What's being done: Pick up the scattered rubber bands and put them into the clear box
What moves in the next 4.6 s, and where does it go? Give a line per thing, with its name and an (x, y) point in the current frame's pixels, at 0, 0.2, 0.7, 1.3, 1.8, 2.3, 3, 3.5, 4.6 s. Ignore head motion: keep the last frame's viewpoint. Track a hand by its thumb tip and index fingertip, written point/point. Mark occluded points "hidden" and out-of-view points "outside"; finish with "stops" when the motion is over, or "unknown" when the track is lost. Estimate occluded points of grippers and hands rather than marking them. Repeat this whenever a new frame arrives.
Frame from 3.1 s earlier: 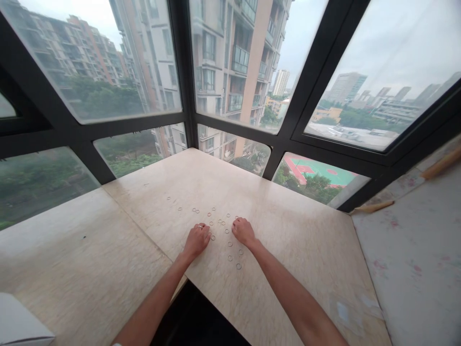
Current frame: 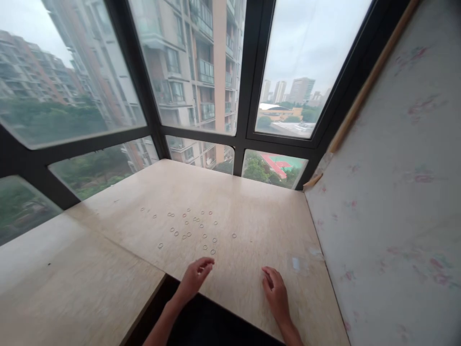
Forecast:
left hand: (212, 265)/(215, 263) (183, 238)/(185, 236) (172, 223)/(170, 217) (173, 230)/(174, 224) (172, 235)/(175, 233) (176, 245)/(178, 245) (189, 251)/(190, 246) (237, 273)/(241, 271) (234, 268)/(238, 269)
right hand: (265, 276)/(262, 269) (265, 276)/(263, 271) (264, 276)/(262, 273) (263, 274)/(263, 272) (264, 275)/(262, 272) (264, 275)/(262, 272) (265, 274)/(261, 271) (267, 274)/(261, 269) (248, 246)/(245, 240)

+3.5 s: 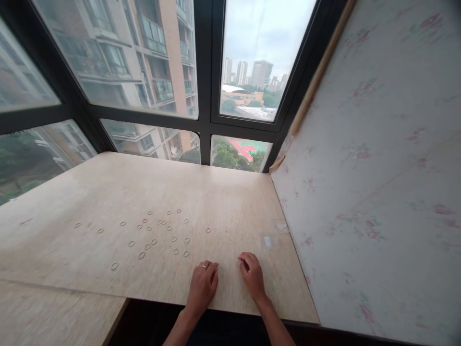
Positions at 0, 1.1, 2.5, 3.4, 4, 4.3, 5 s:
red rubber band: (208, 230) (208, 230) (263, 239) hidden hidden hidden hidden
red rubber band: (142, 256) (142, 256) (142, 256) (142, 256) (142, 256) (142, 256) (135, 263)
left hand: (215, 271)/(218, 267) (210, 267)/(216, 266) (215, 270)/(218, 270) (216, 270)/(218, 271) (151, 247)/(152, 244) (131, 261)/(135, 253) (138, 265)/(138, 266)
right hand: (244, 262)/(238, 259) (223, 239)/(219, 234) (262, 237)/(263, 238) (260, 252)/(258, 253) (251, 269)/(251, 266) stops

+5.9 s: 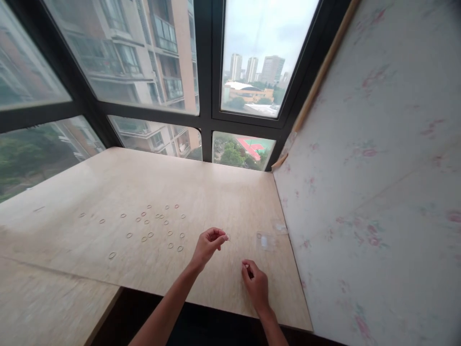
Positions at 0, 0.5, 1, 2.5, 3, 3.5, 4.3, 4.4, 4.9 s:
red rubber band: (228, 239) (260, 233) hidden hidden hidden hidden hidden hidden hidden
red rubber band: (123, 215) (123, 215) (123, 215) (123, 215) (120, 220) (143, 223) (190, 231) (210, 234) (270, 240)
left hand: (228, 236)/(224, 237) (258, 233)/(260, 232) (234, 236)/(235, 237) (158, 284)/(167, 277) (158, 285)/(166, 278) (158, 283)/(166, 278) (160, 277)/(169, 275) (162, 276)/(169, 274) (173, 271)/(176, 269)
right hand: (244, 266)/(241, 264) (245, 267)/(241, 266) (245, 268)/(241, 267) (122, 226)/(122, 220) (121, 226)/(125, 221) (121, 233)/(126, 229) (192, 230)/(195, 232) (211, 234)/(213, 236) (270, 238)/(271, 239)

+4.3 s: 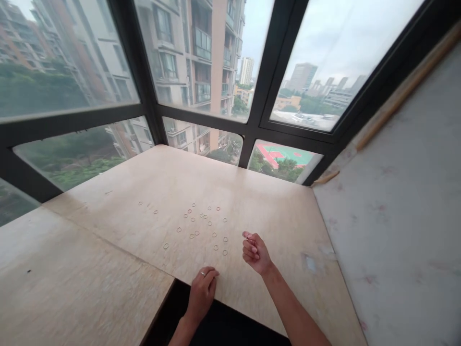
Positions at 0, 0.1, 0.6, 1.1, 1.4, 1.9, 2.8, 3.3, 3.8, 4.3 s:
red rubber band: (243, 236) (264, 244) (329, 263) (312, 253) (310, 254) hidden hidden hidden hidden hidden
red rubber band: (218, 209) (218, 209) (218, 209) (218, 209) (218, 209) (218, 209) (218, 208) (223, 211) (281, 230) (311, 250)
left hand: (213, 277)/(220, 276) (214, 276)/(219, 275) (223, 273)/(224, 271) (227, 273)/(227, 272) (226, 274)/(227, 272) (214, 255)/(214, 251) (220, 207)/(219, 209) (225, 209)/(223, 210) (286, 228)/(280, 226) (312, 249)/(313, 250)
right hand: (248, 237)/(248, 238) (267, 245)/(266, 246) (331, 262)/(327, 263) (314, 254)/(314, 255) (315, 256)/(314, 256) (284, 281)/(279, 280) (286, 275)/(281, 274) (287, 273)/(283, 273) (289, 272)/(283, 271) (291, 271)/(284, 269)

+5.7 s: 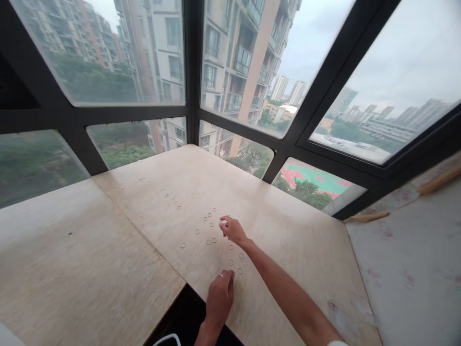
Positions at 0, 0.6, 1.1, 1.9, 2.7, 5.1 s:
red rubber band: (210, 214) (219, 219) (230, 223) (293, 282) (295, 291) hidden
left hand: (231, 276)/(235, 277) (230, 276)/(234, 278) (231, 277)/(234, 280) (243, 284)/(241, 284) (242, 283)/(240, 282) unknown
right hand: (221, 224)/(220, 221) (207, 216)/(211, 217) (229, 224)/(230, 224) (328, 291)/(328, 294) (293, 293)/(291, 293) (289, 298)/(283, 294)

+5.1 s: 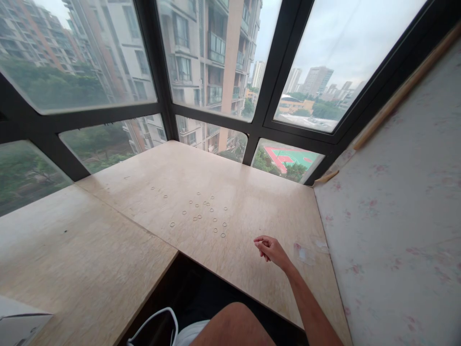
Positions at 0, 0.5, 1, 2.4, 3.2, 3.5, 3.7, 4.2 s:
dark rubber band: (224, 224) (224, 224) (224, 224) (319, 246) (313, 254) hidden hidden hidden
right hand: (257, 242)/(255, 243) (242, 235)/(240, 234) (230, 227)/(226, 223) (316, 245)/(316, 249) (313, 254)/(310, 256) (289, 267)/(287, 267) (289, 266)/(287, 268) (305, 271)/(300, 272)

